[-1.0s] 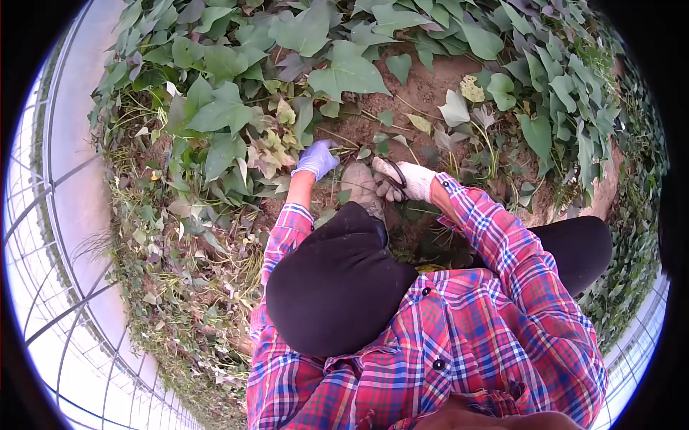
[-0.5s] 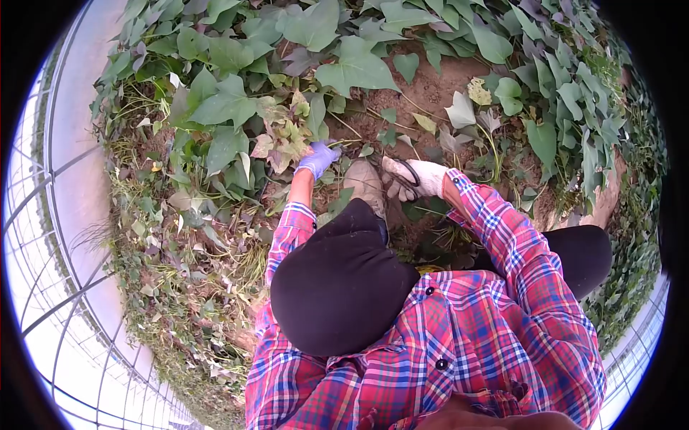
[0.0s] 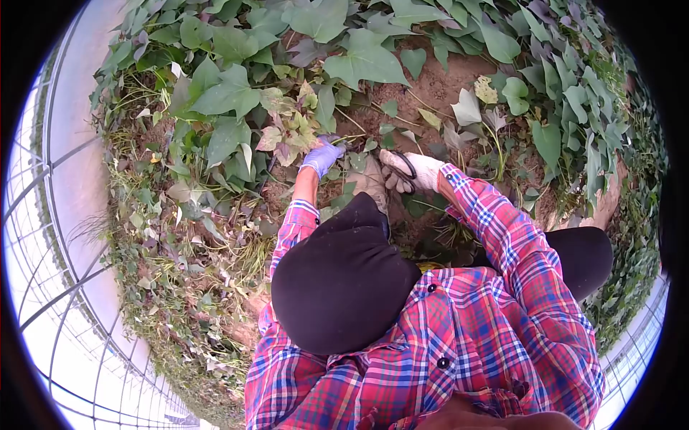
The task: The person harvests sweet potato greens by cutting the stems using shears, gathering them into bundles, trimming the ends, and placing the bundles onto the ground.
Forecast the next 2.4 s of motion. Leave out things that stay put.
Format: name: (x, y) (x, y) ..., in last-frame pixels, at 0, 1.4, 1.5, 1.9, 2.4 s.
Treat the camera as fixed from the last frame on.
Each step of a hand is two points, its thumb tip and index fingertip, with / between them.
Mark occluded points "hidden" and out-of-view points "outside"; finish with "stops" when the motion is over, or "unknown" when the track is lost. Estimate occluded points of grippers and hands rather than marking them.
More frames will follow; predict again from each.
black shears: (398, 164) (482, 187) (526, 209) (587, 208) (327, 97)
bunch of sweet potato greens: (297, 127) (289, 208) (266, 206) (204, 144) (187, 100)
left hand: (346, 147)/(339, 144) (294, 224)/(286, 215) (274, 223)/(272, 216) (226, 171)/(228, 162) (207, 122)/(207, 118)
right hand: (383, 152)/(387, 177) (466, 193)/(477, 195) (500, 211)/(509, 206) (573, 212)/(574, 210) (337, 107)/(356, 104)

